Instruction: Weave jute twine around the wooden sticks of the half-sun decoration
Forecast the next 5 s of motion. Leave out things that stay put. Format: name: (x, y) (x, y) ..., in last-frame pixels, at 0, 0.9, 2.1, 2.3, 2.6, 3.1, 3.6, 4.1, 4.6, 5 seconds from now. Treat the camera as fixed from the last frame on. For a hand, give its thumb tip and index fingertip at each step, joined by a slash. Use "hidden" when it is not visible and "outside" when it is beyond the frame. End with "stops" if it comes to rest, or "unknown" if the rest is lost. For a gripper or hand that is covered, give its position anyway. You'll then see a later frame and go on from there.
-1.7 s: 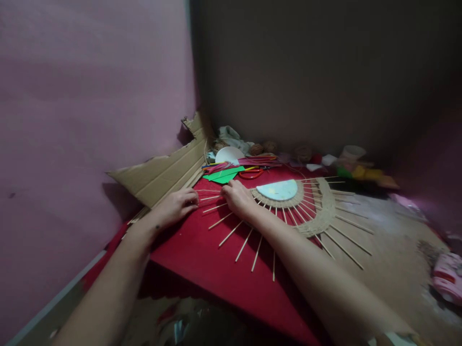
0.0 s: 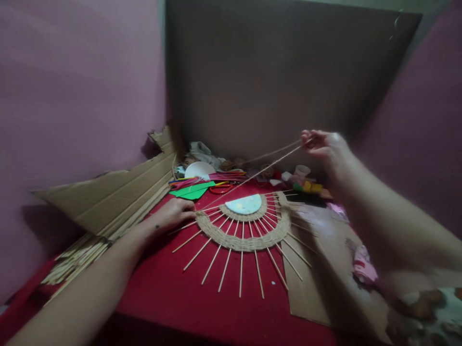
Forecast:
half-sun decoration of sticks and jute: (244, 223) (248, 224) (250, 227) (248, 228) stops
jute twine strand: hidden (298, 193) (203, 235) (200, 238) (196, 241) (179, 254) (183, 255) (217, 236) (230, 249) (225, 252)
left hand: (199, 214)/(194, 218) (201, 216)/(196, 219) (199, 223)/(198, 222) (197, 231)/(201, 221) (199, 231)/(207, 215) (198, 232)/(206, 216) (197, 231)/(206, 216) (199, 230)/(205, 217) (201, 222)/(200, 215) (208, 238)/(211, 234)

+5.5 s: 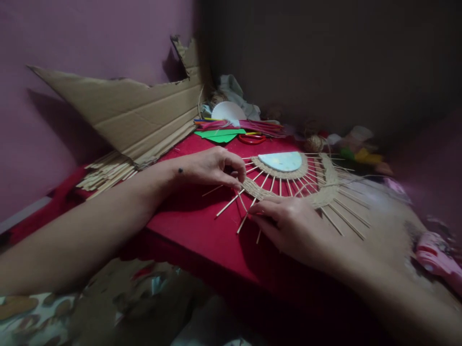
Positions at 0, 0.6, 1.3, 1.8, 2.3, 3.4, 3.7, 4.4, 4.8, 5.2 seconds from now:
jute twine strand: (245, 209) (237, 225) (243, 230) (238, 232) (239, 236) (286, 200) (292, 198) (354, 210) (361, 172) (267, 193)
left hand: (243, 188)/(241, 186) (239, 201)/(243, 198) (244, 205)/(257, 203) (248, 202)/(254, 209) (252, 205)/(250, 212) (221, 176)/(223, 167) (219, 162)/(221, 160) (254, 196)/(257, 186) stops
right hand: (254, 214)/(250, 220) (247, 242)/(251, 253) (248, 270)/(246, 272) (255, 255)/(249, 264) (249, 267)/(251, 278) (295, 200)/(301, 206) (296, 198)/(303, 204) (359, 211)/(363, 220) (379, 174)/(367, 172) (270, 195)/(265, 195)

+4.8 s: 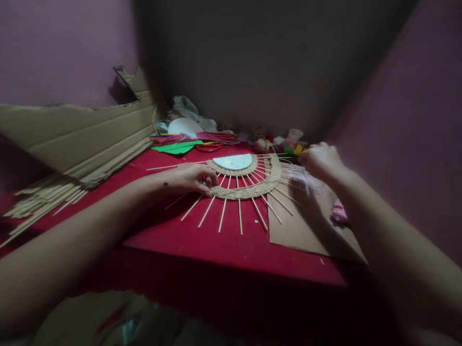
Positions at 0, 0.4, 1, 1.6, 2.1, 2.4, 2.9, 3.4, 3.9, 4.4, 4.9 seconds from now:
jute twine strand: (292, 161) (221, 190) (215, 216) (210, 221) (209, 219) (210, 219) (210, 218) (239, 198) (248, 196) (247, 195) (241, 196)
left hand: (212, 194)/(215, 187) (214, 195)/(216, 188) (213, 196)/(216, 188) (212, 196)/(216, 188) (213, 195)/(216, 187) (213, 195)/(216, 188) (212, 195)/(216, 188) (212, 195)/(215, 188) (210, 179)/(213, 180) (194, 165)/(186, 161) (193, 162)/(187, 161)
right hand: (302, 161)/(297, 161) (222, 191)/(220, 193) (222, 226)/(221, 230) (223, 236)/(226, 242) (224, 231)/(226, 240) (226, 229)/(228, 236) (221, 241)/(225, 241) (243, 203)/(247, 207) (249, 194)/(252, 198) (249, 194)/(248, 199) (245, 196)/(243, 202)

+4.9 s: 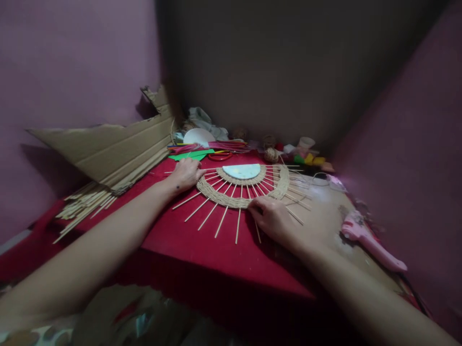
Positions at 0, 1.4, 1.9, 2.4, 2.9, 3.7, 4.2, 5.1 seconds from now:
jute twine strand: (249, 207) (245, 208) (248, 208) (253, 208) (250, 209) (253, 226) (254, 239) (268, 210)
left hand: (205, 170)/(199, 169) (228, 200)/(235, 184) (229, 199)/(234, 185) (231, 200)/(237, 185) (222, 177)/(225, 175) (243, 211)/(249, 210) (246, 216)/(246, 218) (243, 197)/(249, 198)
right hand: (252, 207)/(250, 212) (252, 211)/(242, 211) (253, 212)/(244, 212) (257, 213)/(249, 214) (256, 214)/(249, 215) (261, 229)/(261, 235) (262, 239)/(260, 248) (274, 210)/(275, 216)

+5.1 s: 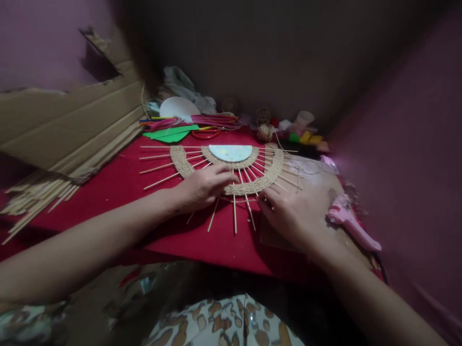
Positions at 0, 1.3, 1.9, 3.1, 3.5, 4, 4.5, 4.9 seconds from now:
jute twine strand: (256, 197) (256, 198) (254, 224) (275, 187) (276, 188) (277, 189) (284, 212) (285, 216)
left hand: (228, 184)/(236, 184) (241, 200)/(241, 191) (243, 199)/(246, 187) (242, 200)/(241, 191) (244, 199)/(243, 191) (259, 188)/(255, 180) (260, 194)/(260, 179) (263, 193)/(261, 180)
right hand: (262, 198)/(262, 203) (261, 201)/(260, 205) (261, 238)/(255, 243) (282, 184)/(278, 186) (283, 189)/(278, 190) (284, 189)/(279, 190) (297, 214)/(295, 218) (297, 223)/(296, 227)

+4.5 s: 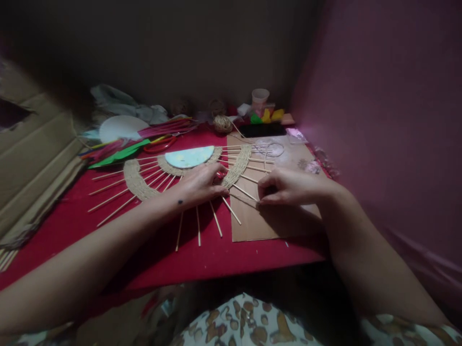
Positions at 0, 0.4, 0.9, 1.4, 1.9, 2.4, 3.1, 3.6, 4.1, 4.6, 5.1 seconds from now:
half-sun decoration of sticks and jute: (189, 175) (189, 175) (188, 176) (182, 182) (184, 182) (183, 184) (177, 181) (178, 184) (185, 188) (170, 190) (168, 190)
jute twine strand: (251, 204) (256, 207) (258, 173) (253, 173) (252, 173) (251, 176) (267, 189) (266, 173) (257, 166) (269, 165) (283, 133)
left hand: (228, 191)/(226, 176) (229, 190)/(226, 176) (231, 195)/(226, 178) (219, 208)/(225, 184) (222, 186)/(227, 178) (239, 184)/(236, 163) (236, 177)/(235, 162) (241, 187)/(238, 164) (243, 192)/(253, 171) (234, 188)/(241, 177) (231, 188)/(239, 176)
right hand: (265, 201)/(263, 206) (269, 210)/(269, 215) (266, 168)/(264, 171) (259, 173)/(258, 176) (258, 174)/(255, 176) (256, 174)/(254, 175) (274, 188)/(276, 192) (268, 168)/(269, 173) (261, 161)/(265, 161) (271, 149)/(273, 151) (299, 112)/(300, 112)

